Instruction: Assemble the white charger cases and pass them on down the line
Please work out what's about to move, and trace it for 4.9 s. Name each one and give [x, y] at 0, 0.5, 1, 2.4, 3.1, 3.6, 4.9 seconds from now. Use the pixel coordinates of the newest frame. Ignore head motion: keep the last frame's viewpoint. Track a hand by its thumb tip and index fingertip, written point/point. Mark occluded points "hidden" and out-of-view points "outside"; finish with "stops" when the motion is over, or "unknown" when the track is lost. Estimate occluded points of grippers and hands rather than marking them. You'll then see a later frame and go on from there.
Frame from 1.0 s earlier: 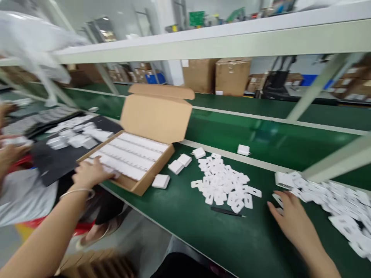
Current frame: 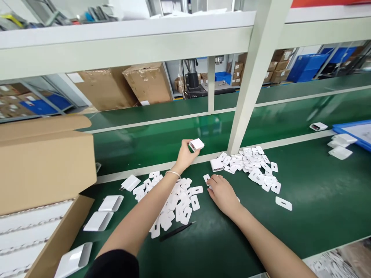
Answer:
white charger case: [197, 144] [172, 207] [172, 202] [183, 205] [184, 208] [185, 206] [186, 205]
white slotted cover plate: [207, 179] [207, 183] [206, 182] [179, 205] [179, 215] [181, 213] [183, 213]
left hand: [200, 149]/[194, 143] [178, 206]/[164, 197] [175, 205]/[169, 194] [171, 208]/[180, 199] [173, 213]/[181, 198] [176, 206]/[187, 200] [176, 211]/[187, 200]
right hand: [211, 187]/[207, 186] [207, 188]/[204, 182] [207, 182]/[204, 177] [184, 207]/[180, 202] [181, 208]/[181, 200] [183, 205]/[182, 198] [184, 209]/[183, 198]

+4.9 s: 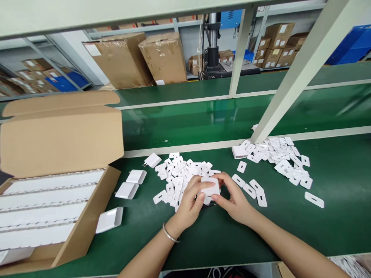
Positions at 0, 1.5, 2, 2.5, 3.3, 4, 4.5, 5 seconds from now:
white charger case: [210, 188] [5, 249] [26, 243] hidden hidden hidden hidden hidden
white charger case: [239, 152] [239, 152] [239, 152] [239, 152] [217, 134] [206, 146] [209, 182] [206, 187]
white charger case: hidden hidden hidden hidden hidden [210, 152] [201, 153] [201, 153]
white slotted cover plate: hidden hidden hidden [231, 168] [228, 167] [230, 165] [225, 170] [208, 186]
left hand: [204, 193]/[214, 184] [19, 246]/[7, 241] [33, 244]/[10, 236] [109, 196]/[111, 178] [216, 137]/[219, 129] [205, 151]/[210, 142] [205, 180]/[212, 176] [202, 185]/[212, 181]
right hand: [212, 192]/[211, 181] [223, 170]/[227, 158] unknown

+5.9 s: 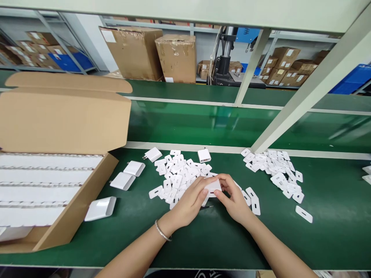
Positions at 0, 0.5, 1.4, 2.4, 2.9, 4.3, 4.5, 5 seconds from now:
white charger case: [213, 188] [212, 193] [212, 185] outside [14, 220] hidden hidden hidden
white charger case: [204, 155] [204, 155] [204, 155] [204, 155] [204, 155] [202, 176] [200, 180] [206, 189]
white slotted cover plate: hidden hidden hidden hidden hidden [239, 173] [236, 173] [207, 190]
left hand: [208, 190]/[219, 180] [210, 189]/[220, 185] [209, 191]/[209, 171] outside [31, 226]/[10, 210] [196, 167]/[206, 168] [195, 170]/[205, 174] [199, 181]/[209, 182]

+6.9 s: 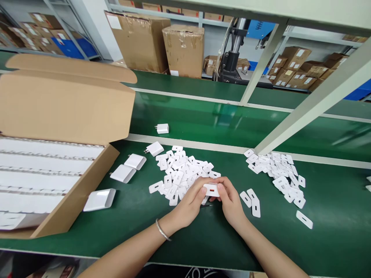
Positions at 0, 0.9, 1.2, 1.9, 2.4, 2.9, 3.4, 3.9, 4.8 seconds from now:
white charger case: [211, 190] [212, 196] [211, 199] [210, 193] [209, 193] [210, 200] [212, 192] [158, 168] [42, 205]
white slotted cover plate: [212, 191] [213, 207] [212, 211] [211, 193] [210, 194] [210, 211] hidden hidden hidden
left hand: [207, 186]/[218, 182] [208, 209]/[222, 197] [207, 210]/[223, 199] [208, 193]/[217, 183] [206, 191]/[216, 186] [206, 210]/[223, 198] [206, 196]/[211, 176] [158, 181]/[153, 164] [34, 215]/[35, 199]
right hand: [217, 183]/[213, 186] [213, 210]/[215, 187] [217, 210]/[213, 188] [219, 185]/[213, 188] [208, 195]/[208, 183] [206, 212]/[208, 190] [209, 201]/[211, 185] [213, 192]/[217, 177] [219, 182]/[221, 170]

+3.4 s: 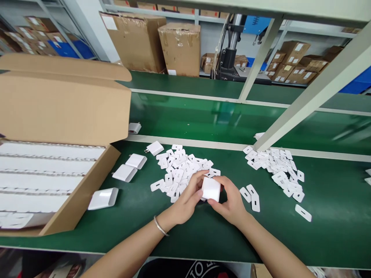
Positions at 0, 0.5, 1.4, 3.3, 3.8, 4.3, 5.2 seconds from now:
white charger case: [211, 188] [151, 170] [40, 208] hidden hidden hidden hidden
brown cardboard box with hinged lid: [46, 179] [46, 179] [46, 179] [46, 179] [42, 176] [71, 194] [77, 204]
left hand: [205, 192]/[209, 173] [157, 178]/[152, 162] [40, 214]/[39, 200] outside outside outside outside
right hand: [208, 196]/[210, 181] [212, 188]/[216, 173] [218, 178]/[220, 167] unknown

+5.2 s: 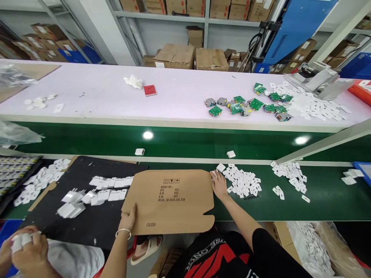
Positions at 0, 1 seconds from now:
brown cardboard box with hinged lid: [171, 201] [180, 204]
left hand: [136, 205]/[129, 210] [154, 227]/[136, 231]

